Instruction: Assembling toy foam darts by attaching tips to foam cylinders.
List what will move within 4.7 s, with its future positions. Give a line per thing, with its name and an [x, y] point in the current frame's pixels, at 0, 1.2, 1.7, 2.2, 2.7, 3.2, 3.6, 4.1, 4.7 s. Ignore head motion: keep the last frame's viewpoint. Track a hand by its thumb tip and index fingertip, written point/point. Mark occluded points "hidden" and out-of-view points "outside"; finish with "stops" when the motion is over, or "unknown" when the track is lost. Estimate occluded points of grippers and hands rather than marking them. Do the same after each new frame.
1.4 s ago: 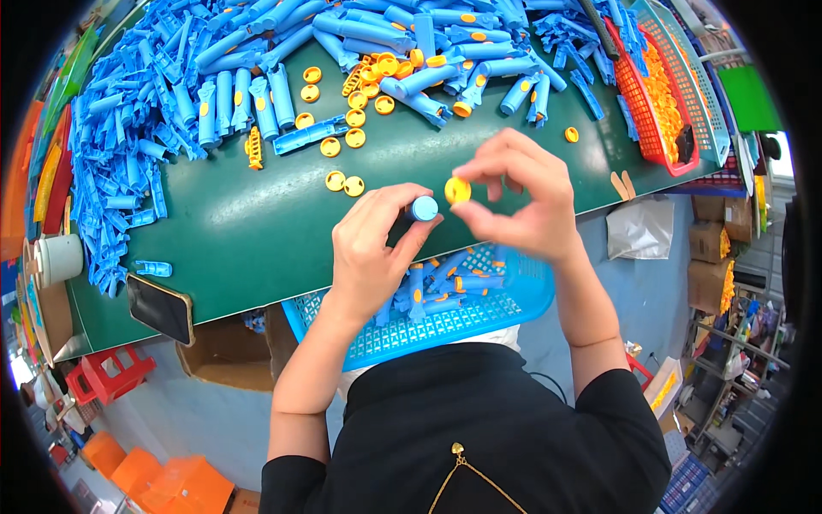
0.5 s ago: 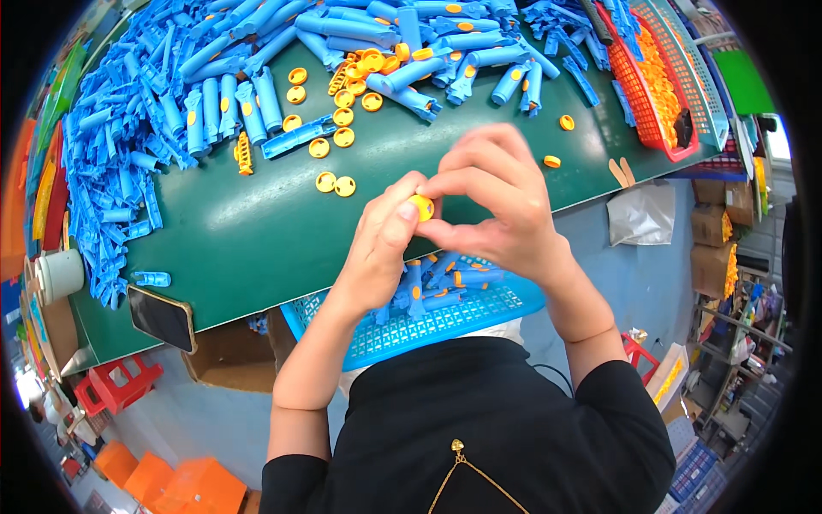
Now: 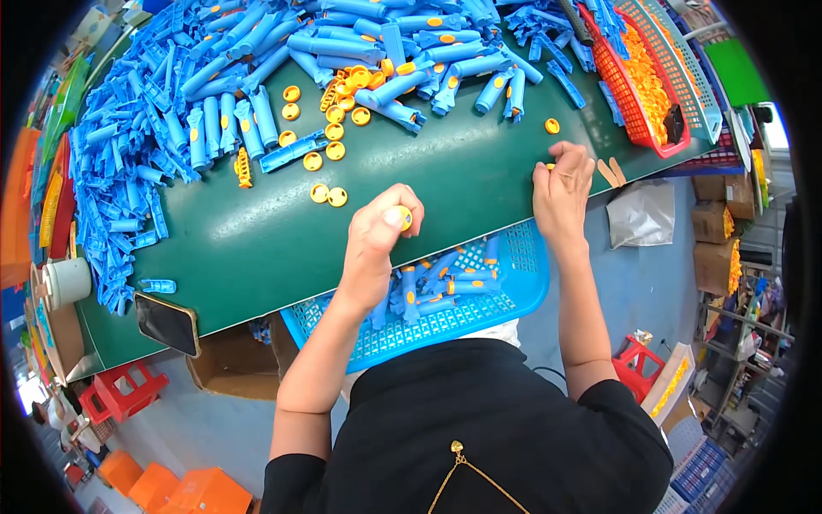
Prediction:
blue dart tube: hidden [377, 143] [435, 190] [429, 201] [433, 205] hidden hidden hidden hidden
yellow round cap: [550, 167] [493, 166] [487, 175] [445, 196] [448, 203] [444, 199] [456, 250] hidden hidden
blue dart tube: [390, 111] [390, 111] [390, 111] [390, 111] [390, 111] [390, 111] [390, 111] [391, 139] [415, 200]
yellow round cap: hidden [429, 107] [429, 107] [429, 107] [429, 107] [429, 107] [429, 107] [432, 125] [448, 170]
left hand: [404, 213]/[413, 229] [372, 158]/[357, 134] [440, 201]/[442, 175] [438, 215]/[441, 184] [446, 225]/[452, 195] [436, 192]/[463, 185] [452, 221]/[457, 224] [390, 155]/[392, 123] [420, 214]/[419, 177]
right hand: [543, 163]/[553, 149] [491, 182]/[490, 152] [490, 190]/[488, 164] [456, 209]/[438, 179] [464, 212]/[437, 195] [446, 194]/[403, 185] [449, 137]/[430, 127] [444, 129]/[444, 116] [448, 192]/[442, 162]

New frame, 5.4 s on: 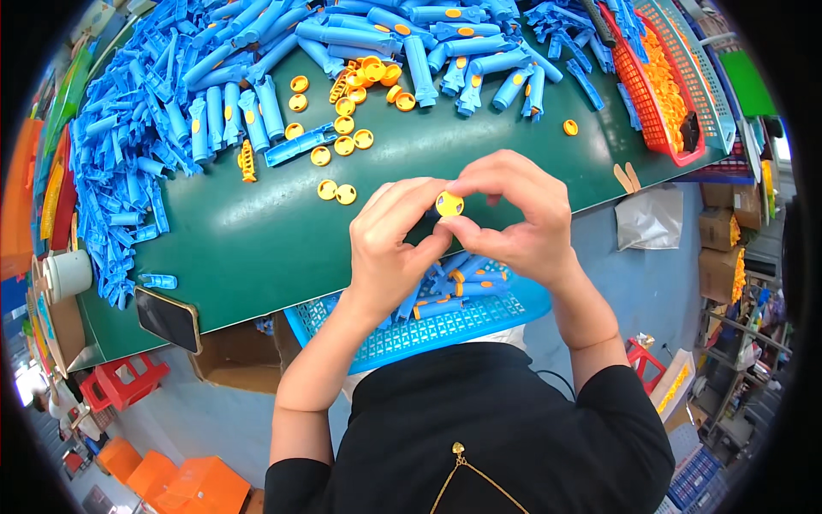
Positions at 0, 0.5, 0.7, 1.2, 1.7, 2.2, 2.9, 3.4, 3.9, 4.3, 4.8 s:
blue dart tube: [437, 209] hidden hidden hidden [405, 250] hidden hidden hidden hidden hidden hidden
yellow round cap: [450, 204] [453, 196] [452, 201] [443, 210] [382, 223] hidden hidden hidden hidden hidden hidden
blue dart tube: [270, 108] [270, 108] [270, 108] [270, 108] [270, 108] [267, 101] [392, 223] [388, 225] hidden hidden hidden
yellow round cap: [405, 102] [405, 102] [405, 102] [405, 102] [395, 119] [410, 162] [427, 204] [389, 229] [392, 230] [392, 223] [376, 230]
left hand: [443, 224]/[444, 190] [449, 192]/[471, 196] [442, 194]/[468, 193] [430, 194]/[449, 209] [367, 196]/[405, 253] [282, 114]/[256, 117] [403, 234]/[393, 207] [397, 229]/[387, 209] [387, 213]/[412, 220] [390, 216]/[414, 183] [362, 206]/[408, 188]
right hand: [453, 218]/[460, 190] [454, 203]/[450, 178] [453, 173]/[420, 167] [441, 150]/[416, 161] [413, 128]/[406, 117] [421, 172]/[419, 148] [439, 217]/[427, 184] [406, 242]/[398, 210] [406, 239]/[398, 211] [397, 230]/[383, 212] [383, 233]/[366, 208]

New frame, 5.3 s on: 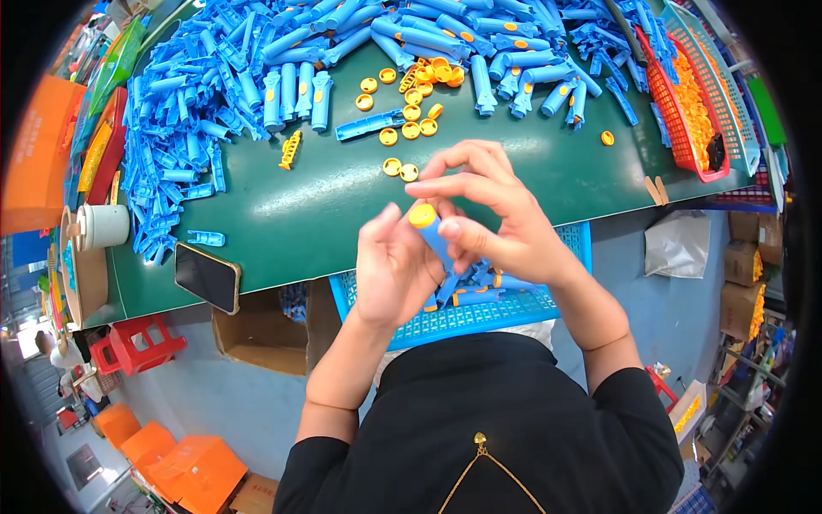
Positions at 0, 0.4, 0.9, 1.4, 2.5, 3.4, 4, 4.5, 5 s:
blue dart tube: [438, 242] [437, 271] [445, 265] hidden hidden hidden hidden hidden hidden
yellow round cap: [423, 216] [454, 265] [460, 265] hidden hidden hidden hidden hidden hidden
blue dart tube: [321, 102] [321, 102] [321, 102] [327, 94] [422, 221] [416, 224] hidden hidden [464, 267]
yellow round cap: [428, 127] [428, 127] [428, 127] [433, 125] [427, 167] [421, 223] [425, 224] [423, 212] [470, 273]
left hand: [381, 201]/[450, 218] [468, 297]/[476, 270] [485, 289]/[468, 256] [322, 117]/[297, 118] [444, 227]/[416, 211] [436, 237]/[427, 215] [414, 221]/[444, 211] [425, 215]/[452, 218] [448, 230]/[454, 232]
right hand: [441, 235]/[422, 199] [453, 295]/[442, 254] [458, 286]/[455, 258] [438, 136]/[439, 123] [441, 181]/[430, 162] [439, 239]/[416, 214] [428, 246]/[428, 213] [430, 206]/[403, 208] [419, 142]/[417, 130]

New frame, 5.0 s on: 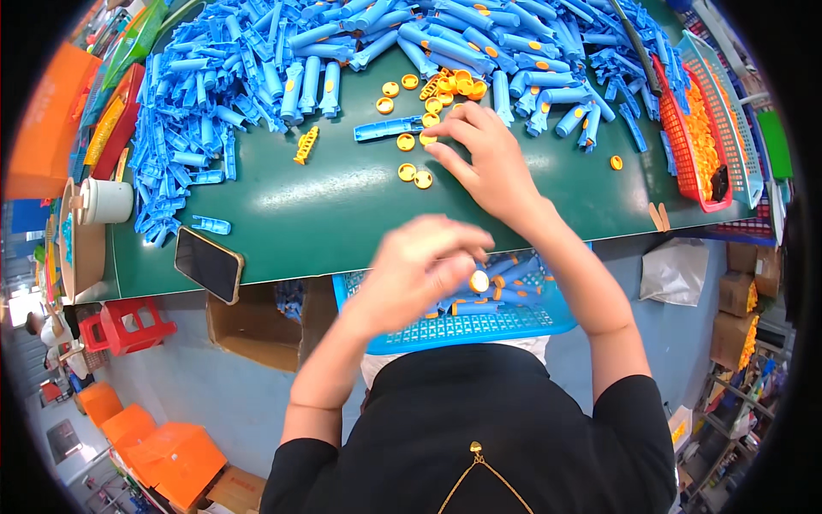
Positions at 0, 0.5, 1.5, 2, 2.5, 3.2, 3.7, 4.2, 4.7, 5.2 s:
blue dart tube: [330, 89] [329, 67] [442, 218] [442, 211] [448, 236] [457, 276] hidden hidden hidden hidden
yellow round cap: [428, 137] [451, 153] [456, 222] [456, 222] [456, 220] [468, 270] hidden hidden hidden hidden
blue dart tube: [292, 93] [292, 93] [292, 93] [292, 93] [292, 93] [292, 93] [286, 89] [439, 216] [433, 218] hidden
yellow round cap: [430, 121] [430, 121] [430, 121] [430, 121] [430, 121] [435, 147] [448, 137] [471, 190] [445, 215] [448, 214]
left hand: [459, 237]/[462, 240] [327, 78]/[311, 72] [453, 239]/[451, 208] [449, 237]/[457, 215] [452, 210]/[472, 217] [485, 263]/[485, 256] [283, 108]/[262, 110] [452, 228]/[440, 204] [450, 234]/[440, 204] [441, 203]/[457, 219]
right hand: [435, 149]/[433, 136] [454, 147]/[460, 141] [454, 236]/[457, 208] [456, 236]/[458, 208] [452, 243]/[458, 208] [434, 159]/[432, 138] [447, 151]/[443, 127] [470, 210]/[467, 181] [452, 232]/[447, 206] [450, 226]/[459, 205]

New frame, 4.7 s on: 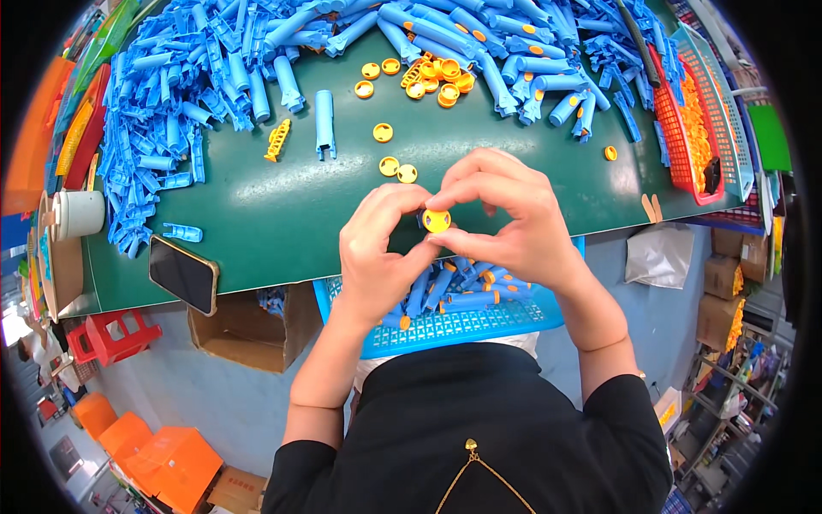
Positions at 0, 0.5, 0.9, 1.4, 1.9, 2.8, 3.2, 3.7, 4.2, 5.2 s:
blue dart tube: [288, 82] [288, 82] [288, 82] [283, 70] [432, 211] [432, 221] [432, 227] hidden hidden hidden
yellow round cap: [447, 95] [447, 95] [449, 97] [449, 155] [449, 142] [446, 217] [446, 228] [446, 228] [445, 234] hidden
left hand: [439, 233]/[428, 202] [430, 203]/[447, 217] [395, 195]/[404, 190] [284, 96]/[265, 93] [437, 243]/[421, 206] [436, 234]/[431, 208] [437, 245]/[438, 211] [436, 222]/[455, 227] [413, 221]/[459, 220] [363, 170]/[363, 173]
right hand: [442, 233]/[437, 207] [440, 226]/[449, 204] [455, 125]/[449, 111] [455, 158]/[455, 151] [451, 152]/[448, 127] [458, 236]/[443, 208] [457, 238]/[439, 219] [449, 236]/[457, 218] [438, 253]/[432, 221] [456, 115]/[464, 106]

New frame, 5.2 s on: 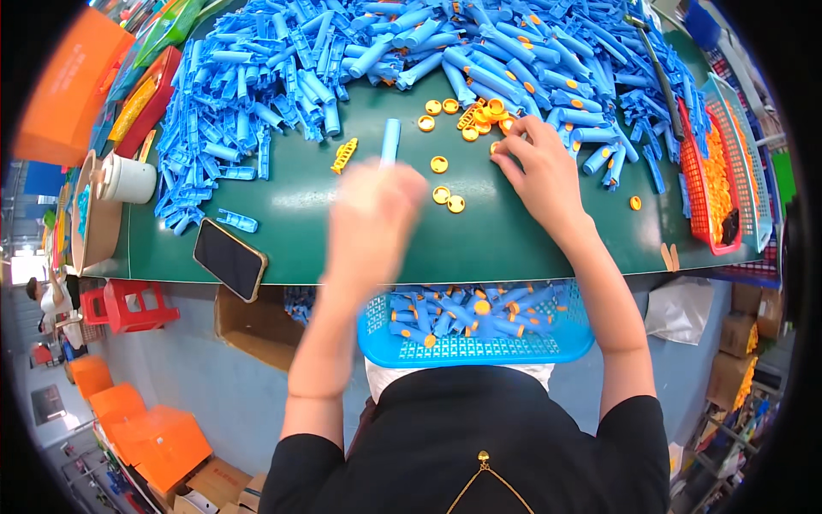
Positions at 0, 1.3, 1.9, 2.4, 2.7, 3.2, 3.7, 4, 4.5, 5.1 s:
blue dart tube: [370, 57] [491, 249] [492, 245] hidden hidden hidden hidden hidden hidden hidden
yellow round cap: [496, 148] [511, 243] [511, 246] [511, 241] [517, 252] [517, 257] hidden hidden hidden hidden
blue dart tube: [536, 127] [536, 127] [536, 127] [536, 127] [536, 127] [536, 127] [539, 146] [542, 166] [484, 240] [497, 243]
yellow round cap: hidden hidden hidden hidden hidden hidden [494, 171] [494, 171] [494, 171] [520, 228]
left hand: [420, 195]/[417, 198] [498, 260]/[500, 237] [497, 264]/[499, 237] [502, 239]/[516, 251] [507, 244]/[520, 256] [510, 246]/[506, 266] [499, 246]/[501, 230] [496, 222]/[491, 193] [494, 247]/[486, 230] [506, 253]/[503, 235]
right hand: [500, 157]/[508, 150] [496, 262]/[519, 234] [499, 268]/[511, 236] [512, 241]/[486, 220] [518, 236]/[483, 226] [528, 193]/[522, 182] [543, 163]/[556, 153] [533, 182]/[546, 165] [498, 177]/[513, 160] [518, 248]/[518, 215]

